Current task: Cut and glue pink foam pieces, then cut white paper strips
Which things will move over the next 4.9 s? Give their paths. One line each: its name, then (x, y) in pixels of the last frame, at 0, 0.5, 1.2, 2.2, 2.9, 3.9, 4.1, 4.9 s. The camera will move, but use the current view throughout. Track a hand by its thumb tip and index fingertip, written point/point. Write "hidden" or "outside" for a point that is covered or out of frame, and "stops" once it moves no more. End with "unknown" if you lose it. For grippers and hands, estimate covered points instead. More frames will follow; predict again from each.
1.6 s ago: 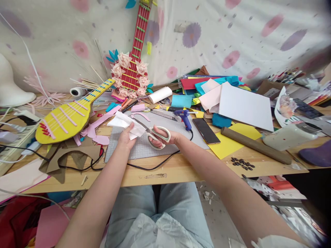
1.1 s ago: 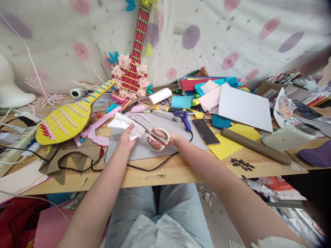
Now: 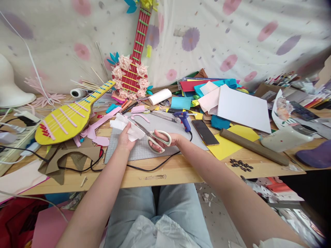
left hand: (130, 122)/(131, 121) (130, 123)/(131, 123) (131, 122)/(131, 121) (133, 123)/(135, 122) (135, 123)/(135, 122) (139, 126)/(138, 122) (138, 125)/(138, 122) (136, 124)/(136, 122)

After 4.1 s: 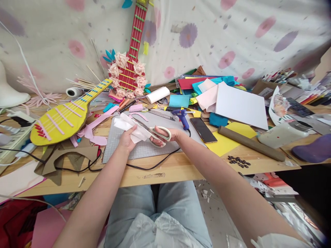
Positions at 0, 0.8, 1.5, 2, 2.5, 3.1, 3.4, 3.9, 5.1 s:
white-handled scissors: (153, 132) (150, 131) (151, 132) (149, 130) (149, 129) (148, 129) (148, 129) (149, 128) (170, 121)
white paper sheet: (130, 127) (130, 127) (131, 128) (131, 127) (132, 127) (131, 128) (132, 128) (132, 127) (117, 123)
right hand: (153, 126)/(152, 141) (151, 126)/(151, 140) (152, 126)/(151, 139) (150, 125)/(149, 138) (150, 124)/(153, 138) (149, 125)/(151, 135) (148, 125)/(150, 134) (148, 123)/(150, 133) (158, 123)/(159, 117)

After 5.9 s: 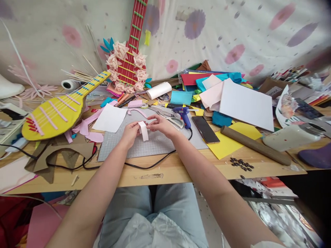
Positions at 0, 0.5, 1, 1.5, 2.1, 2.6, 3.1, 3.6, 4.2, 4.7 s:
small folded white paper strip: (144, 131) (146, 127) (147, 130) (150, 128) (149, 127) (149, 126) (150, 127) (151, 128) (146, 125) (142, 124)
left hand: (144, 124)/(147, 123) (142, 121)/(150, 124) (151, 130)/(153, 128) (151, 127)/(153, 130) (152, 132)/(154, 132) (152, 132)/(154, 133) (152, 134)/(156, 134) (154, 134)/(155, 134) (149, 131)/(152, 130) (145, 130)/(148, 130)
right hand: (147, 127)/(148, 119) (148, 121)/(152, 117) (149, 123)/(151, 117) (152, 122)/(155, 117) (149, 126)/(153, 118) (148, 127)/(152, 119) (148, 125)/(152, 120) (152, 120)/(155, 119) (166, 120)/(167, 118) (170, 126)/(171, 122)

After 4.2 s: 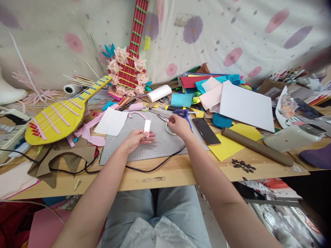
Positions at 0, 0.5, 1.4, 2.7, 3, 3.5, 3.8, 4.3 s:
white-handled scissors: (168, 121) (167, 123) (164, 128) (164, 126) (163, 125) (163, 125) (164, 125) (166, 125)
left hand: (150, 134)/(153, 133) (146, 133)/(149, 133) stops
right hand: (167, 123)/(168, 121) (171, 128)/(171, 124) (163, 134)/(169, 131) (162, 133)/(168, 129) stops

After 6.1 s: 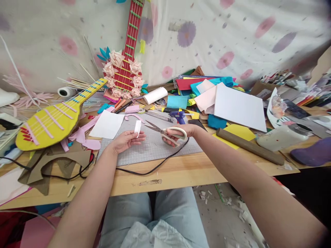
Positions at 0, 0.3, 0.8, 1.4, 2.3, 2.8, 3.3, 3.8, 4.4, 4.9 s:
white-handled scissors: (164, 132) (163, 134) (164, 134) (165, 134) (161, 132) (161, 128) (161, 124) (163, 117) (163, 125) (162, 125)
small folded white paper strip: (138, 128) (137, 128) (138, 129) (138, 128) (142, 131) (141, 131) (139, 124) (143, 127) (124, 123) (150, 126)
left hand: (139, 135)/(143, 133) (138, 135)/(142, 134) (140, 136)/(144, 135) (140, 135)/(144, 134) (145, 139)/(147, 139) (144, 137)/(146, 137) (138, 130)/(140, 127) (141, 132)/(139, 122) (128, 126)/(126, 127) (152, 131)/(151, 134)
right hand: (166, 130)/(167, 143) (164, 129)/(164, 144) (164, 129)/(165, 144) (167, 129)/(165, 145) (167, 124)/(162, 142) (166, 124)/(163, 137) (156, 128)/(164, 129) (153, 120)/(157, 122) (163, 130)/(167, 123) (149, 130)/(153, 123)

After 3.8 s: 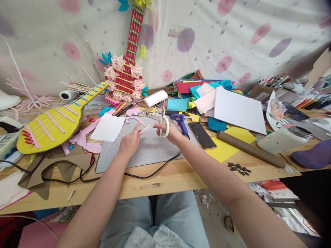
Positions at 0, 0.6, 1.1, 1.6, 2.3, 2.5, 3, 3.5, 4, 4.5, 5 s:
white-handled scissors: (164, 120) (164, 128) stops
white paper sheet: (108, 127) (108, 127) (108, 127) (108, 127) (99, 126) (101, 125) (101, 125) (102, 127) (110, 117) (135, 134) (137, 136)
small folded white paper strip: (144, 130) (125, 126) (151, 128) (163, 126) (157, 114) (154, 115) stops
left hand: (142, 134)/(140, 125) (129, 129)/(127, 130) (153, 134)/(152, 136) (164, 140)/(160, 131) (122, 124)/(123, 122) (116, 124)/(118, 124) (110, 124)/(112, 119) (118, 126)/(115, 121) (117, 122)/(117, 121) (144, 143)/(146, 142) (125, 146)/(130, 136)
right hand: (155, 123)/(158, 124) (164, 132)/(167, 126) (150, 133)/(153, 125) (163, 126)/(169, 123) (156, 115)/(161, 111) (154, 116)/(157, 110) (155, 115)/(157, 108) (156, 125)/(158, 132) (158, 124)/(161, 132) (150, 144)/(148, 138) (151, 144)/(152, 141)

